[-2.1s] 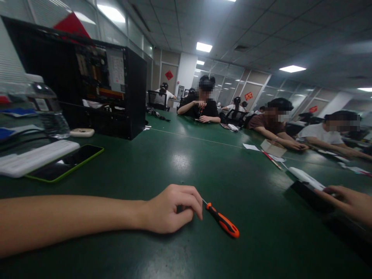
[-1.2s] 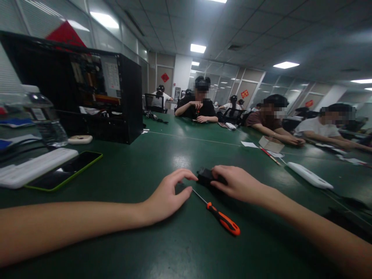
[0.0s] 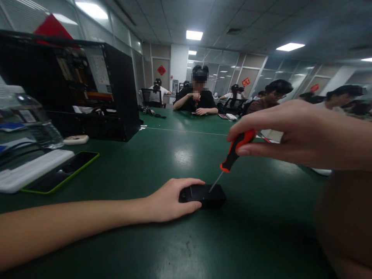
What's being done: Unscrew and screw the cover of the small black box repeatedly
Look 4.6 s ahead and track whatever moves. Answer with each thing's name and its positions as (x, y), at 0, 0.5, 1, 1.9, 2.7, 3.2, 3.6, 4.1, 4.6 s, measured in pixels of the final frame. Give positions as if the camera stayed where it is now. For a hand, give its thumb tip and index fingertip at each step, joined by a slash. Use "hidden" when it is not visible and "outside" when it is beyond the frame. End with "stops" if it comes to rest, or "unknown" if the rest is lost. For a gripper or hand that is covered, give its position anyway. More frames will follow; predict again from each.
orange and black screwdriver: (231, 157) (222, 163) (218, 163) (220, 165) (218, 167) (214, 166) (218, 168) (222, 168) (230, 155)
right hand: (242, 152)/(230, 146) (227, 162)/(218, 159) (222, 163)/(215, 159) (223, 163)/(215, 160) (225, 166)/(210, 165) (218, 172)/(205, 170) (219, 175)/(205, 171) (224, 169)/(214, 170) (232, 158)/(221, 157)

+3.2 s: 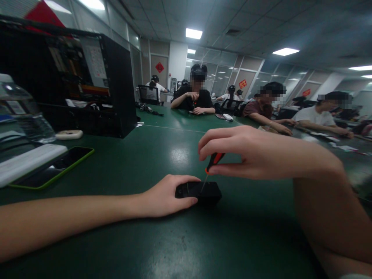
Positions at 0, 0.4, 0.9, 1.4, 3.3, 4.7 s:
orange and black screwdriver: (212, 162) (216, 164) (220, 164) (227, 152) hidden (224, 160)
small black box with green circuit board: (199, 195) (199, 195) (199, 195) (199, 195) (199, 196) (193, 199)
left hand: (198, 201)/(203, 182) (196, 201)/(202, 183) (197, 201)/(203, 182) (196, 201)/(202, 182) (197, 201)/(202, 182) (182, 197)/(197, 185)
right hand: (216, 168)/(202, 166) (216, 171)/(202, 167) (221, 165)/(212, 167) (228, 155)/(218, 154) unknown

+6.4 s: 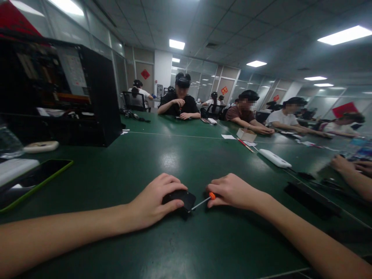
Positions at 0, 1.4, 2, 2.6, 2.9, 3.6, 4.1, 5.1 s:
orange and black screwdriver: (216, 195) (219, 198) (215, 195) (202, 190) (202, 189) (197, 186) (201, 184) (194, 189)
small black box with green circuit board: (181, 205) (176, 200) (175, 198) (178, 202) (178, 203) (175, 205) (174, 200) (174, 200)
flat black box cover: (181, 198) (175, 195) (175, 194) (177, 195) (178, 196) (175, 196) (171, 180) (164, 167)
left hand: (183, 201)/(188, 190) (184, 205)/(183, 191) (184, 204)/(183, 190) (182, 204)/(186, 189) (175, 204)/(180, 186) (171, 205)/(176, 187) (168, 185)/(171, 178) (164, 169)/(167, 165)
right hand: (207, 207)/(210, 195) (215, 202)/(211, 191) (209, 202)/(204, 196) (202, 195)/(194, 189) (198, 191)/(196, 186) (193, 191)/(186, 188) (199, 189)/(192, 180) (196, 192)/(188, 187)

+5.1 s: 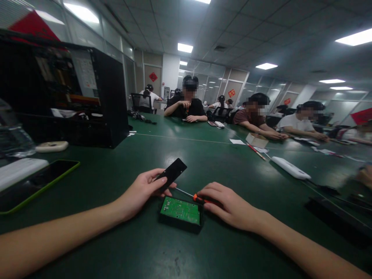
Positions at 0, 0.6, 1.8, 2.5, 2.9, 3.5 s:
small black box with green circuit board: (181, 212) (181, 212) (284, 173) (288, 183) stops
flat black box cover: (170, 174) (173, 181) (174, 183) (171, 196) (187, 205) (291, 171)
left hand: (170, 177)/(173, 172) (173, 177)/(173, 178) (174, 181)/(174, 178) (175, 196)/(181, 195) (175, 203)/(185, 198) (172, 198)/(182, 196)
right hand: (204, 205)/(195, 197) (206, 202)/(195, 196) (278, 169)/(282, 169) (212, 175)/(202, 169) (194, 213)/(182, 200) (291, 171)/(289, 170)

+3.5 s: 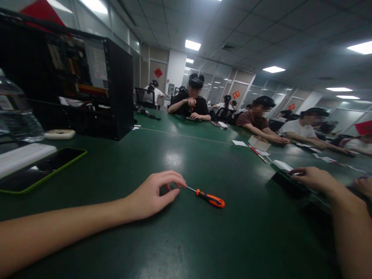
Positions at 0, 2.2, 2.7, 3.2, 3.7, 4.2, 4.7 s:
orange and black screwdriver: (209, 198) (209, 198) (209, 198) (209, 198) (209, 198) (206, 180) (233, 156)
small black box: (321, 217) (321, 217) (323, 209) (258, 177) (180, 207) (184, 213) (184, 210)
left hand: (177, 191)/(187, 190) (176, 192)/(184, 199) (176, 194)/(185, 200) (178, 191)/(187, 188) (182, 218)/(190, 193) (183, 220)/(193, 200) (184, 217)/(195, 197)
right hand: (292, 175)/(290, 175) (291, 180)/(280, 170) (325, 218)/(344, 219) (260, 191)/(265, 189) (196, 208)/(196, 196) (212, 182)/(207, 178) (246, 153)/(250, 136)

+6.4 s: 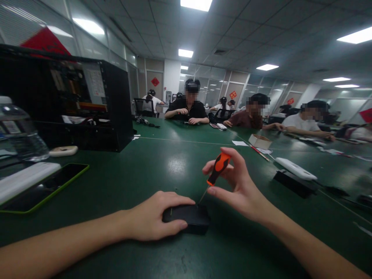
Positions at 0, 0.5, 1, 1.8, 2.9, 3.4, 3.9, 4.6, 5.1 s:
orange and black screwdriver: (216, 172) (215, 174) (215, 176) (216, 176) (217, 177) (221, 175) (213, 185) (212, 184) (211, 188)
right hand: (210, 189)/(219, 150) (209, 191)/(217, 151) (211, 194)/(217, 155) (210, 194)/(221, 151) (214, 194)/(221, 161) (212, 191)/(234, 148) (206, 201)/(226, 158) (203, 200)/(220, 160) (206, 207)/(218, 168)

